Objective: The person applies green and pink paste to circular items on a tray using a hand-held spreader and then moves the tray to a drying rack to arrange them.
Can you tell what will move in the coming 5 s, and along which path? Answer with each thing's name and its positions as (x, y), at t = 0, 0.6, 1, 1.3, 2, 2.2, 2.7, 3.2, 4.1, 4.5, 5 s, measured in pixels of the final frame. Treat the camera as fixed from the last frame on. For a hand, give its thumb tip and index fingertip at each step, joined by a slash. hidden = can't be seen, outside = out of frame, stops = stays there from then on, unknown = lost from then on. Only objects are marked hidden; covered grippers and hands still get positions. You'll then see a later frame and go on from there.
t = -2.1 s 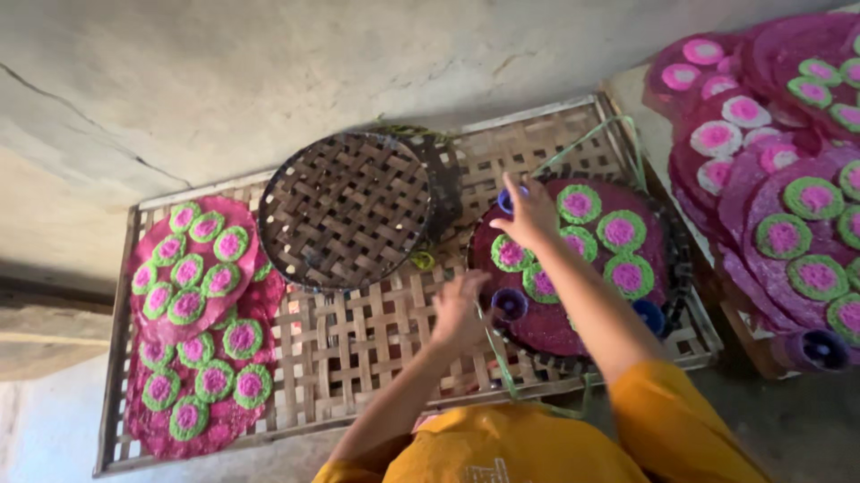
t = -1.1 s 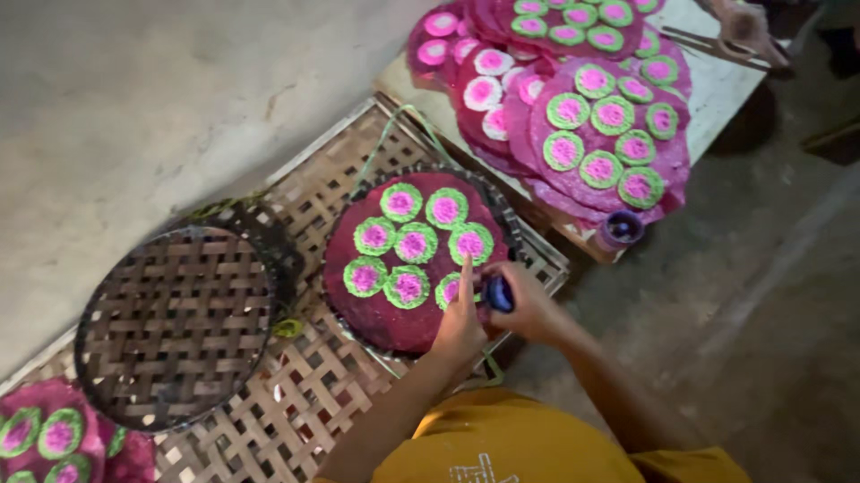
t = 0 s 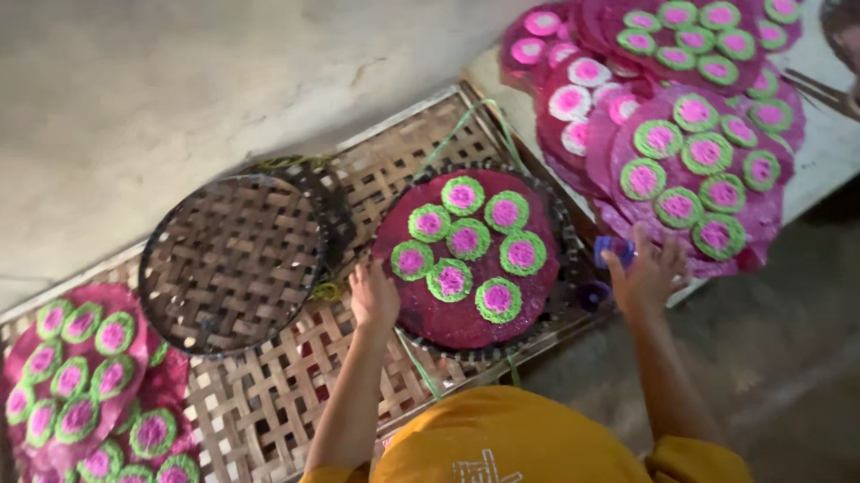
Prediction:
red plastic sheet with eight crackers: (465, 258) (465, 258) (471, 264) (478, 263) (209, 422) (190, 423) stops
black woven bamboo tray: hidden hidden hidden hidden (429, 297) (429, 297) (457, 252) (482, 244) (279, 246) (289, 248) (289, 248)
small blue plastic cup: (605, 251) (605, 257) (624, 247) stops
small orange plastic cup: hidden hidden hidden hidden hidden hidden hidden hidden (497, 173) (527, 270) (525, 310)
small brown plastic cup: hidden hidden hidden hidden hidden hidden hidden hidden (434, 285) (441, 285) (515, 306)
stack of pink and purple cups: (626, 254) (626, 261) (650, 251) stops
left hand: (390, 282)/(377, 261) (386, 274)/(374, 256) (393, 274)/(379, 263) (399, 262)/(389, 261) outside outside (237, 344)/(239, 336) (361, 309)/(355, 289) (263, 319)/(222, 320) (456, 300)/(430, 262) (509, 325)/(507, 267)
right hand: (605, 252)/(633, 225) (609, 261)/(649, 232) (553, 244)/(556, 225) (542, 234)/(549, 226) (208, 376)/(212, 366) (219, 350)/(219, 342) (494, 276)/(526, 259) (535, 286)/(567, 274) (480, 187)/(499, 152) (516, 279)/(514, 255) (523, 326)/(529, 282)

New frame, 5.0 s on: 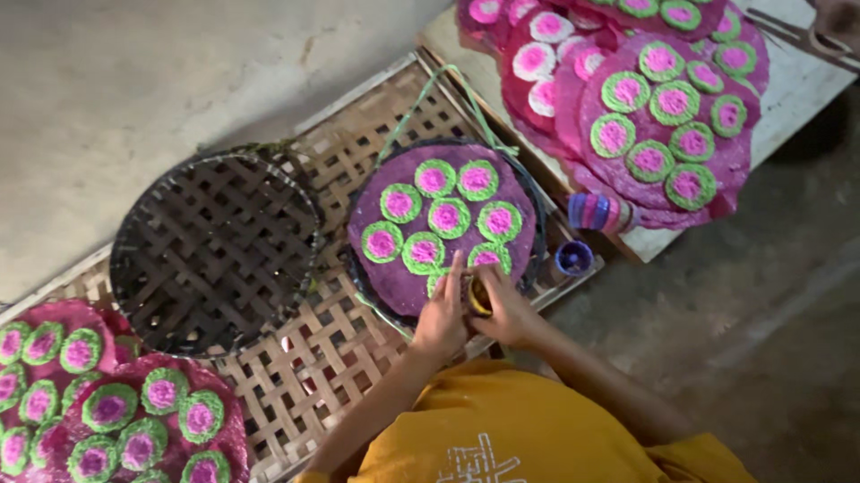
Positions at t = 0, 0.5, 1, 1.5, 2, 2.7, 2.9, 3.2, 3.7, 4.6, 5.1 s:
purple plastic sheet with nine crackers: (441, 231) (441, 231) (441, 231) (448, 241) (397, 276) (184, 475) (209, 458) stops
magenta plastic sheet with nine crackers: (668, 121) (668, 121) (668, 121) (668, 121) (668, 121) (668, 121) (668, 121) (668, 121) (668, 121) (668, 121) (647, 137)
small orange plastic cup: (481, 295) (572, 257) (574, 253) hidden hidden (593, 263) stops
left hand: (461, 317)/(451, 257) (401, 280)/(377, 255) (369, 271)/(357, 267) (379, 273)/(375, 254) (318, 333)/(302, 305) outside (228, 425)/(237, 403) (282, 328)/(298, 322) (265, 312)/(272, 301) (417, 272)/(409, 255) (614, 136)/(605, 123)
right hand: (473, 317)/(474, 270) (557, 271)/(575, 229) (542, 266)/(567, 216) (495, 202)/(506, 191) (441, 223)/(449, 217) (271, 359)/(278, 349) (361, 328)/(369, 314) (567, 308)/(582, 300) (666, 286)/(677, 277) (769, 234)/(776, 226) (780, 114)/(783, 115)

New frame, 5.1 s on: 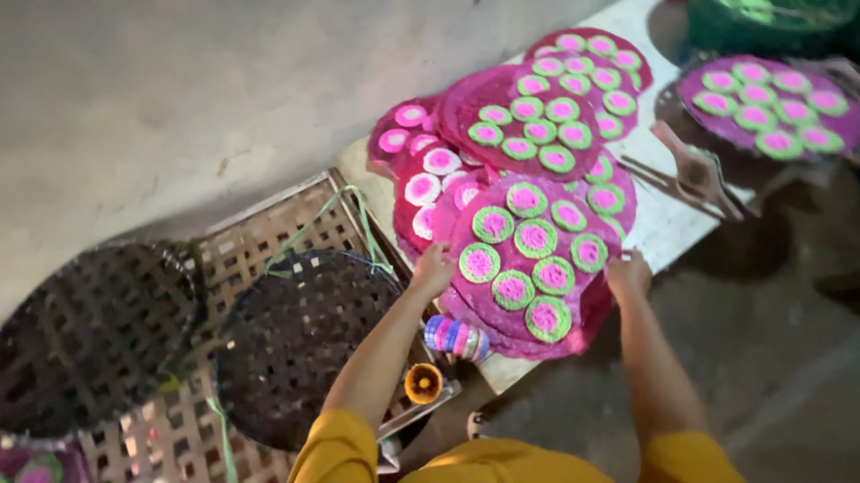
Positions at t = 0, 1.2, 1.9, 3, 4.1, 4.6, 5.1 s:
magenta plastic sheet with nine crackers: (529, 255) (409, 283) (244, 359) stops
black woven bamboo tray: (91, 338) (91, 338) (91, 338) (91, 338) (91, 338) (91, 338) (73, 333)
small orange plastic cup: (423, 384) (423, 384) (423, 384) (370, 402) (239, 308) (324, 329) (305, 331)
left hand: (450, 259)/(447, 244) (313, 251)/(307, 245) (183, 404)/(179, 403) (174, 412)/(161, 413) outside (89, 417)/(98, 432) (20, 412)/(20, 414)
right hand: (613, 253)/(620, 253) (475, 215)/(482, 216) (376, 303)/(374, 284) (354, 429)/(335, 391) (236, 331)/(230, 293) (313, 334)/(319, 294) (235, 322)/(238, 299)

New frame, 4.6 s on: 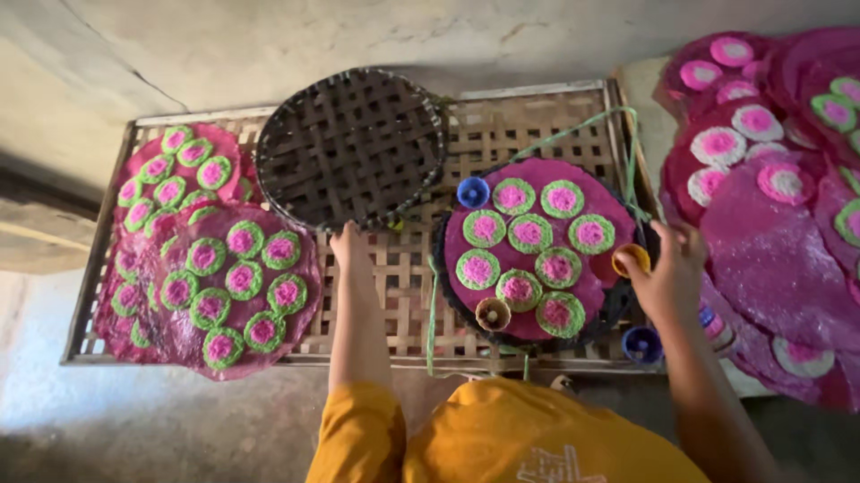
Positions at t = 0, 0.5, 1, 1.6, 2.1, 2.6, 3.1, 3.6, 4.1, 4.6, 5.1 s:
dark red plastic sheet with eight crackers: (836, 118) (836, 118) (836, 118) (836, 118) (836, 118) (836, 118) (836, 118) (836, 118) (851, 209) outside (622, 223)
black woven bamboo tray: (351, 149) (349, 139) (522, 243) (531, 269) stops
left hand: (351, 220)/(353, 235) (321, 191)/(316, 192) (418, 297)/(406, 263) (454, 280)/(436, 258) (828, 229)/(819, 213) outside outside (835, 216)/(815, 210) outside/(849, 151) outside (574, 219)/(566, 211)
right hand: (614, 259)/(651, 224) (566, 212)/(575, 189) (648, 201)/(650, 181) (717, 259)/(730, 240) outside outside outside outside outside outside (774, 200)/(775, 199)

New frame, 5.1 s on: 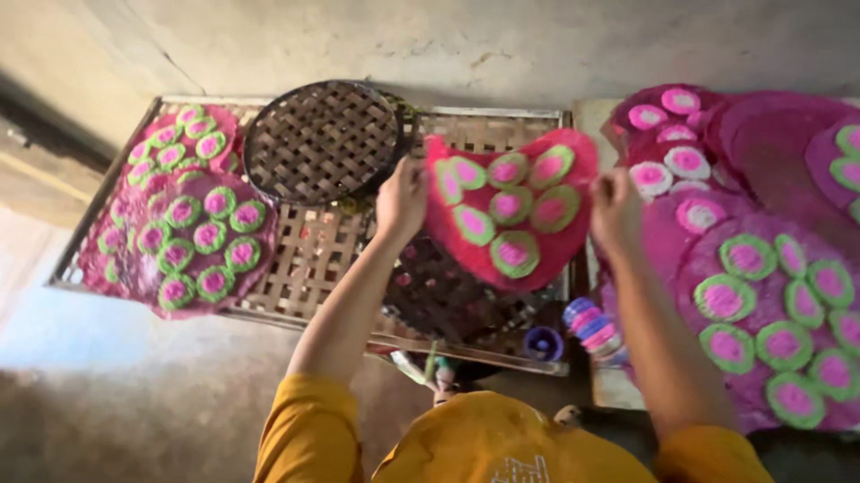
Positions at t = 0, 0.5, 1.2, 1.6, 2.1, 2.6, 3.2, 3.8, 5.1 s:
dark red plastic sheet with eight crackers: (508, 208) (440, 235) stops
brown woven bamboo tray: (322, 142) (322, 142) (322, 142) (322, 142) (322, 142) (322, 142) (322, 142) (322, 142) (432, 192)
small blue plastic cup: (579, 315) (576, 305) (573, 291) (601, 284) (598, 267) (455, 278) (430, 159) (398, 129) hidden
small purple plastic cup: hidden hidden hidden hidden (627, 284) (484, 299) (491, 291) stops
small dark blue plastic cup: (543, 345) (543, 345) (540, 336) (536, 329) (516, 302) (339, 259) (343, 259) (332, 236) hidden
small dark purple plastic cup: hidden hidden hidden hidden hidden hidden hidden (449, 226) (532, 323)
left hand: (426, 176)/(422, 169) (346, 237)/(339, 225) (529, 346)/(547, 305) (527, 343)/(543, 306) (517, 319)/(519, 278) (356, 271)/(337, 235) (361, 273)/(348, 247) (424, 228)/(393, 152) (316, 216)/(318, 199)
right hand: (596, 181)/(603, 183) (542, 280)/(551, 257) (565, 309)/(578, 279) (599, 291)/(614, 279) (595, 272)/(611, 256) (461, 302)/(467, 262) (427, 176)/(441, 147) (428, 211)/(426, 191) (524, 186)/(538, 175)

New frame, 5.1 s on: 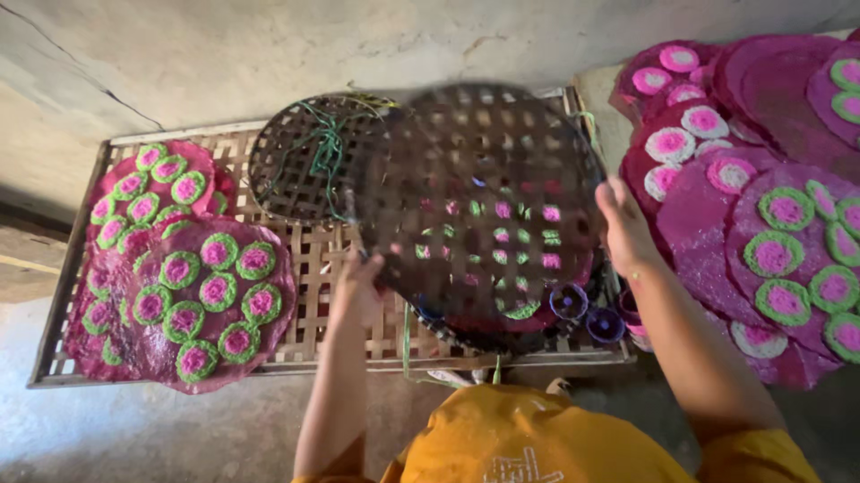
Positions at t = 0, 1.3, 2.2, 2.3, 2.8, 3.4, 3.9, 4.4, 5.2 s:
magenta plastic sheet with ten crackers: (804, 262) (823, 285) (703, 259) (615, 258) (493, 262) (502, 254) (505, 263) (510, 249) (522, 251)
brown woven bamboo tray: (477, 208) (506, 266) stops
small dark purple plastic cup: (605, 325) (605, 325) (605, 325) (605, 325) (605, 325) (605, 325) (605, 325) (605, 325) (670, 267)
left hand: (376, 259)/(372, 239) (742, 247)/(723, 240) (592, 207)/(583, 201) (516, 219)/(510, 213) (394, 271)/(383, 265) (404, 280)/(391, 268) (437, 196)/(438, 184) (464, 175)/(458, 168) (642, 364)/(640, 321)
right hand: (603, 195)/(606, 179) outside (806, 210)/(811, 211) (710, 207)/(715, 207) (607, 245)/(617, 244) (613, 240)/(615, 235) (599, 234)/(608, 224) (620, 270)/(627, 246) (660, 287)/(668, 251)

